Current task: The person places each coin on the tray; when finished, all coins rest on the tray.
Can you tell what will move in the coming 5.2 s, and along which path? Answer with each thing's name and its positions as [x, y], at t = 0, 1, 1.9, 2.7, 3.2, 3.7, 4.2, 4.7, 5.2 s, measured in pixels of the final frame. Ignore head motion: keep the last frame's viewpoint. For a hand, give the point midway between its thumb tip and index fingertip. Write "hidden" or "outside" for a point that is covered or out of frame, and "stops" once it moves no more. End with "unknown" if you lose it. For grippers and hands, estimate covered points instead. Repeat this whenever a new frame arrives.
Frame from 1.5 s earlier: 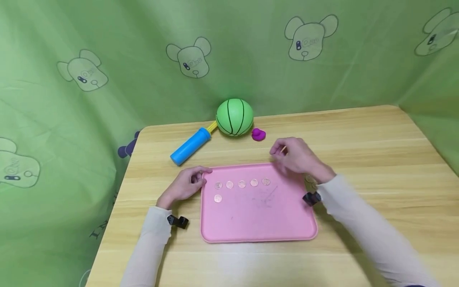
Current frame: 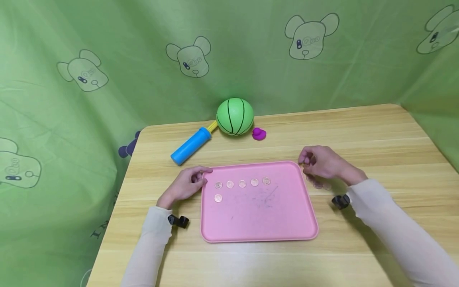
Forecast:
small metal coin: [303, 167] hidden [231, 195] stops
small metal coin: [311, 179] [311, 179] [311, 179] [311, 179] hidden hidden hidden [309, 177] [304, 172]
right hand: [311, 168] [268, 184] [239, 191] [242, 177] [279, 166] [310, 166] [315, 174] [316, 178] [314, 172]

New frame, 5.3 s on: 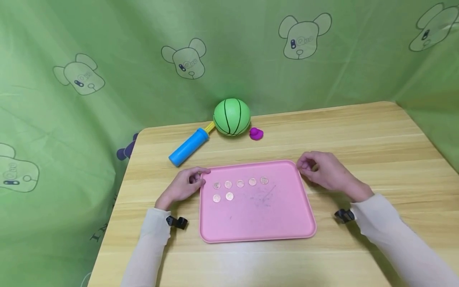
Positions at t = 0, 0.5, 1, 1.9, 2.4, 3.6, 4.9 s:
right hand: [308, 171] [283, 181] [254, 190] [255, 182] [277, 172] [318, 180] [317, 181]

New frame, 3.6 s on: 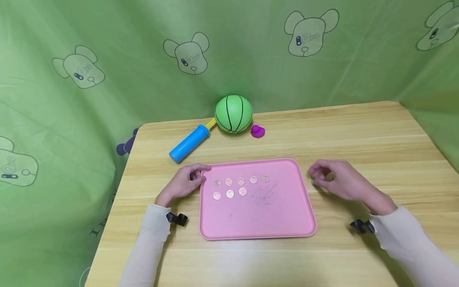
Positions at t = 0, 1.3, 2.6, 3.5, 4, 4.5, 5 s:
small metal coin: [314, 182] [314, 181] hidden [256, 190] stops
right hand: [320, 179] [319, 180] [269, 185] [275, 179] [306, 172] [329, 179] [329, 181]

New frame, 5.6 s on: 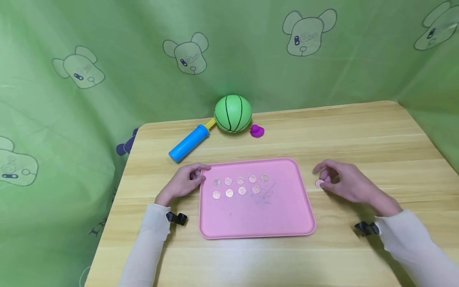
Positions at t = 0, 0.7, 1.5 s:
small metal coin: [319, 183] [290, 184] [269, 187]
right hand: [326, 179] [299, 180] [277, 182]

